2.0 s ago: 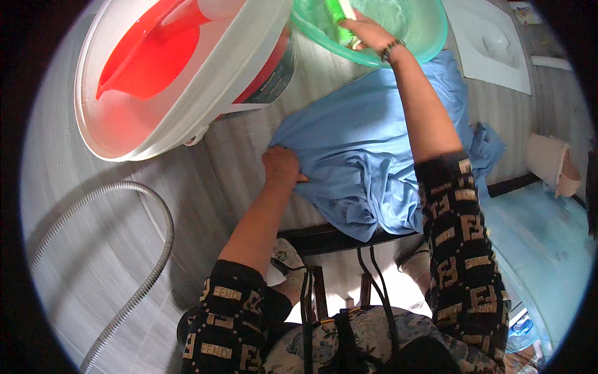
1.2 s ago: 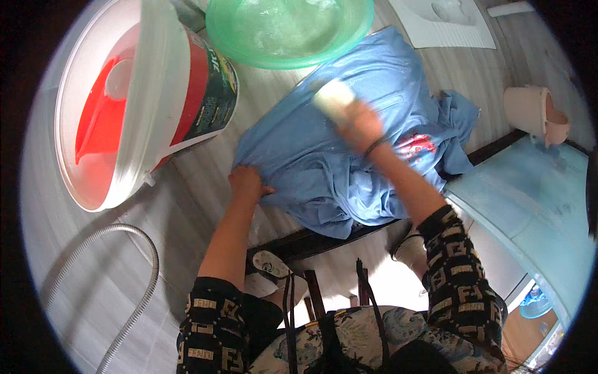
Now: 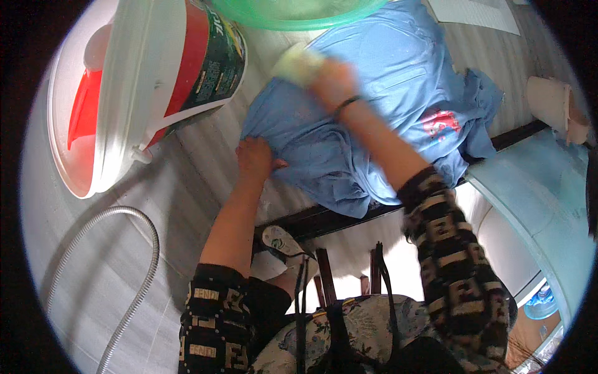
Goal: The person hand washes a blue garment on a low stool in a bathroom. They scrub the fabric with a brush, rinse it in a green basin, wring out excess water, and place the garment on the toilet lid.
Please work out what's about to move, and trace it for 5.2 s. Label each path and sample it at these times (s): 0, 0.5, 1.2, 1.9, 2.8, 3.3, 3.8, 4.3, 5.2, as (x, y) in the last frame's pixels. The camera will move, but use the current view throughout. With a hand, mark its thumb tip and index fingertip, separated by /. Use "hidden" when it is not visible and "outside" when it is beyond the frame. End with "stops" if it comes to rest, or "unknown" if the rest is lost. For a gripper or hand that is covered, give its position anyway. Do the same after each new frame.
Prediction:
light blue garment: (374, 108) (386, 106) (383, 131) (384, 118) (383, 111) (388, 114) (388, 116) (383, 128) (380, 151)
scrub brush with green bristles: (302, 67) (382, 122) (405, 106) (313, 122) (306, 83) (338, 111) (338, 135) (432, 139) (355, 237)
left hand: (284, 165)/(259, 145) (275, 100)/(257, 94) (284, 170)/(274, 143) (296, 182)/(281, 168) (299, 185)/(284, 166) (297, 184)/(281, 165) (296, 183)/(280, 164) (295, 171)/(281, 154) (326, 160)/(324, 165)
right hand: (316, 81)/(322, 74) (380, 137)/(373, 108) (372, 119)/(386, 90) (337, 104)/(342, 93) (330, 79)/(332, 61) (356, 110)/(360, 99) (365, 123)/(369, 112) (405, 125)/(428, 107) (340, 205)/(352, 191)

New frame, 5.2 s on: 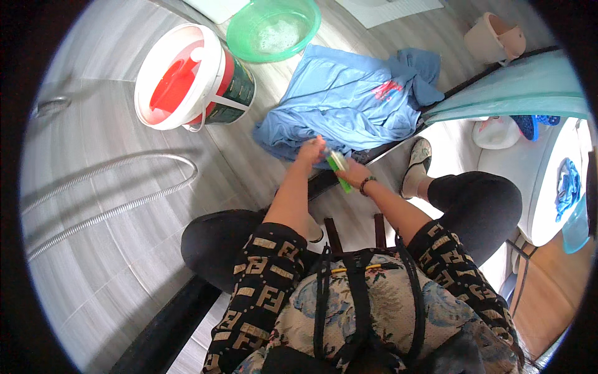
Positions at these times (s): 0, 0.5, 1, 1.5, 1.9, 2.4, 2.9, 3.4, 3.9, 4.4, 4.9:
light blue garment: (344, 103) (344, 103) (344, 103) (344, 103) (344, 103) (344, 103) (338, 105) (336, 106) (351, 110) (335, 111) (360, 109)
scrub brush with green bristles: (339, 170) (341, 146) (223, 101) (238, 105) (227, 142) (241, 156) stops
left hand: (316, 137)/(318, 147) (347, 125)/(352, 129) (241, 95)/(224, 72) (238, 121)/(237, 91) (225, 153)/(228, 137) (236, 143)/(233, 139) (331, 141)/(332, 135) (361, 157)/(367, 146) (309, 80)/(308, 80) (272, 38)/(287, 32) (318, 62)/(322, 63)
right hand: (334, 169)/(344, 162) (352, 148)/(353, 141) (374, 68)/(377, 55) (371, 104)/(370, 87) (370, 111)/(366, 93) (392, 110)/(389, 89) (399, 97)/(399, 78) (389, 97)/(388, 78) (390, 75)/(395, 63) (372, 50)/(347, 64) (415, 13)/(394, 12)

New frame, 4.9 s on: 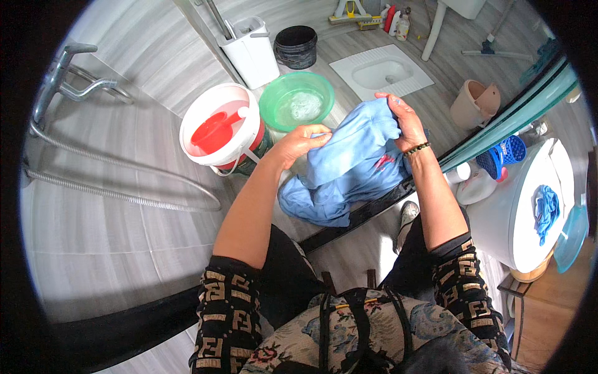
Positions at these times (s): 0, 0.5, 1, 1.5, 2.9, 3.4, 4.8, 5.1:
light blue garment: (350, 164) (356, 164) (346, 167) (347, 165) (335, 155) (344, 172) (337, 163) (348, 152)
left hand: (327, 133)/(329, 134) (319, 118)/(334, 126) (337, 119)/(341, 124) (339, 117)/(347, 123) (310, 98)/(319, 104) (327, 114)/(344, 127) (338, 143)/(333, 132) (334, 142)/(334, 144)
right hand: (392, 95)/(379, 96) (318, 142)/(325, 140) (344, 102)/(347, 115) (356, 96)/(355, 111) (355, 105)/(349, 101) (337, 114)/(346, 122) (374, 97)/(359, 99) (403, 82)/(391, 84)

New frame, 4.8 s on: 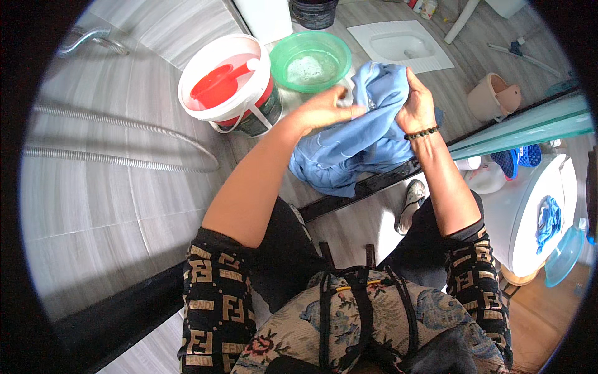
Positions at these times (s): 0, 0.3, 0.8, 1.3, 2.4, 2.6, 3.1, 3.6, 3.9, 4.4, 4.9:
light blue garment: (360, 131) (374, 121) (367, 116) (335, 124) (375, 98) (360, 103) (342, 120) (367, 115) (393, 124) (361, 107) (368, 127)
left hand: (363, 110)/(355, 98) (361, 108)/(357, 110) (321, 53)/(341, 62) (297, 51)/(321, 54) (309, 52)/(322, 53) (302, 46)/(317, 46) (312, 49)/(324, 52) (343, 85)/(322, 76) (358, 115)/(360, 112) (310, 46)/(324, 51) (343, 123)/(331, 120)
right hand: (408, 69)/(391, 67) (440, 61)/(428, 60) (442, 65)/(430, 63) (364, 133)/(358, 127) (450, 74)/(437, 67) (428, 75)/(414, 73) (363, 115)/(374, 86) (409, 76)/(391, 80) (441, 74)/(421, 75) (429, 78)/(407, 80) (415, 83)/(401, 92)

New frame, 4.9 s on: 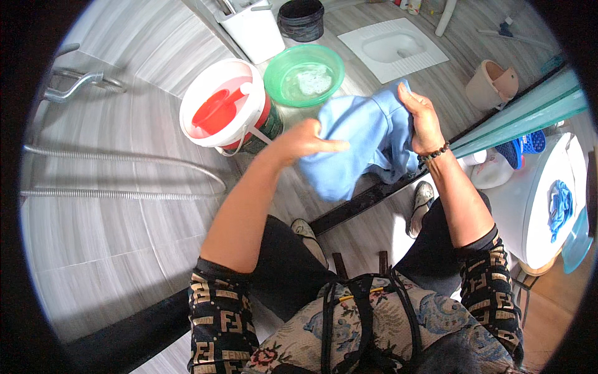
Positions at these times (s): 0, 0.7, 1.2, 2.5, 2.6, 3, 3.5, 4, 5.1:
light blue garment: (363, 138) (373, 141) (390, 151) (386, 155) (373, 151) (381, 147) (391, 151) (388, 162) (375, 151)
left hand: (337, 138)/(327, 136) (337, 96)/(351, 100) (357, 131)/(366, 139) (361, 117)/(371, 129) (335, 107)/(354, 116) (330, 108)/(350, 112) (343, 132)/(356, 136) (363, 133)/(373, 148) (327, 114)/(348, 113)
right hand: (403, 86)/(391, 98) (389, 98)/(393, 113) (357, 132)/(369, 142) (386, 96)/(394, 116) (389, 93)/(395, 116) (394, 95)/(401, 115) (350, 145)/(354, 142) (381, 112)/(382, 111) (391, 97)/(389, 90)

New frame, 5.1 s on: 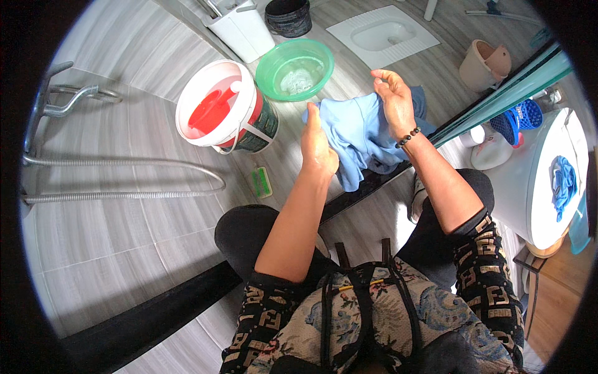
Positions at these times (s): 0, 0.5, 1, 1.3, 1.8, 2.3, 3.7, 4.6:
light blue garment: (363, 136) (337, 123) (317, 121) (313, 124) (336, 110) (373, 117) (341, 114) (317, 106)
left hand: (310, 102)/(332, 100) (266, 94)/(294, 79) (210, 96)/(244, 65) (211, 96)/(231, 72) (260, 88)/(272, 93) (357, 148)/(347, 95) (295, 83)/(304, 90) (262, 64)/(279, 56)
right hand: (375, 81)/(372, 74) (371, 110)/(371, 108) (339, 177)/(333, 144) (333, 182)/(320, 168) (403, 65)/(388, 68) (383, 59)/(368, 66) (413, 45)/(395, 58) (351, 94)/(343, 94)

